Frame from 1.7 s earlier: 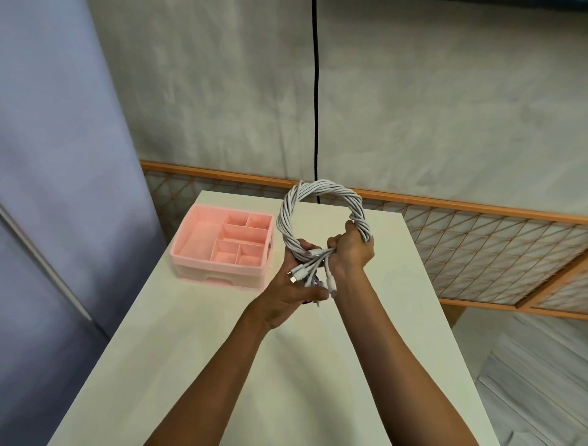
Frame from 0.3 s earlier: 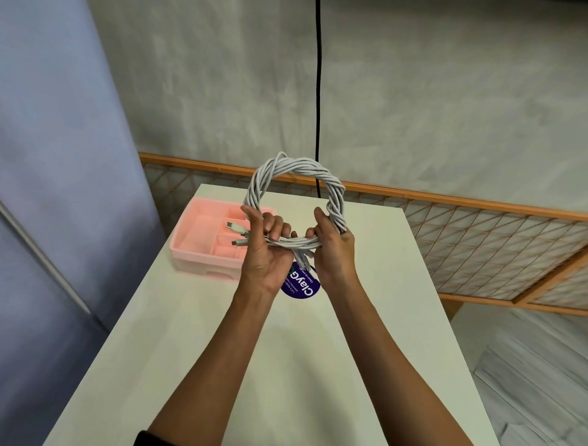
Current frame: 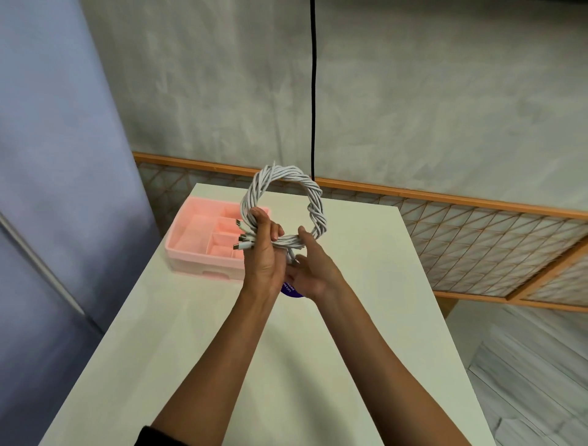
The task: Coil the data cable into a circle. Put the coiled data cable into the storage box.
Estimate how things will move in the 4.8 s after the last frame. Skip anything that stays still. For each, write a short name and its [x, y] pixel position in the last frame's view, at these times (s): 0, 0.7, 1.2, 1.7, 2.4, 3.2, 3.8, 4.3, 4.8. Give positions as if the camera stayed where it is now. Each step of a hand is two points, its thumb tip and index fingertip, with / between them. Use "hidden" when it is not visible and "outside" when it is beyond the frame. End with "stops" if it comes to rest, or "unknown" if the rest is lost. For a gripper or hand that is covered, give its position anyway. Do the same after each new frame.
coiled white data cable: [283, 208] [299, 224] [299, 239] [307, 258] [318, 305] [320, 324] [319, 321] [314, 323] [314, 323]
left hand: [264, 211]/[266, 219] [262, 215]/[273, 234] [272, 226]/[270, 258] [261, 238]/[278, 273] [286, 280]/[296, 302] [304, 311]/[294, 305] [284, 298]/[282, 301] [204, 274]/[215, 276] [211, 266]/[219, 271]
right hand: [293, 228]/[281, 248] [315, 214]/[320, 221] [306, 236]/[323, 249] [344, 236]/[324, 255] [344, 302]/[332, 307] [349, 316]/[347, 318] [347, 308]/[353, 312] [269, 245]/[272, 253] [259, 242]/[263, 252]

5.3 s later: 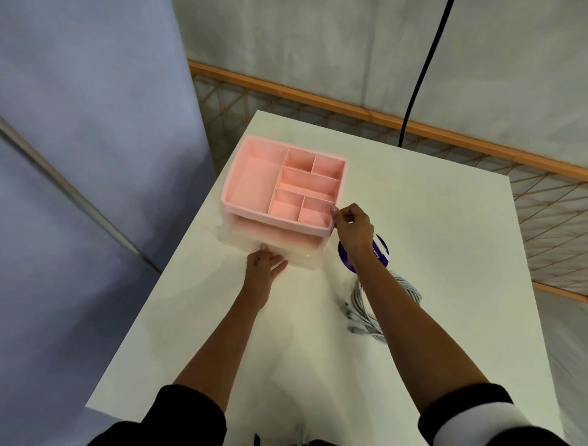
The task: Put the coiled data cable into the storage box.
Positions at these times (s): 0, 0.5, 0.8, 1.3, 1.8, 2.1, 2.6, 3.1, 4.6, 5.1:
coiled white data cable: [377, 309] [377, 309] [377, 309] [377, 309] [382, 304] [383, 302] [323, 265] [262, 252] [262, 256] hidden
clear plastic drawer: [273, 239] [262, 259] [259, 260] [259, 260] [259, 260] [259, 260] [259, 260] [259, 260] [258, 262] [269, 238]
left hand: [264, 246]/[271, 251] [249, 282]/[261, 288] [246, 288]/[260, 300] [363, 312]/[344, 321] [364, 305]/[348, 304] [368, 311]/[357, 302] [304, 273]/[302, 278] [240, 246]/[235, 254] [235, 278]/[203, 257] [254, 229]/[224, 198]
right hand: [335, 206]/[338, 219] [332, 206]/[337, 220] [333, 209]/[333, 224] [416, 301]/[427, 323] [397, 321]/[419, 319] [398, 319]/[405, 318] [341, 276]/[351, 281] [272, 256]/[275, 263] [328, 211]/[343, 196] [327, 210]/[339, 196]

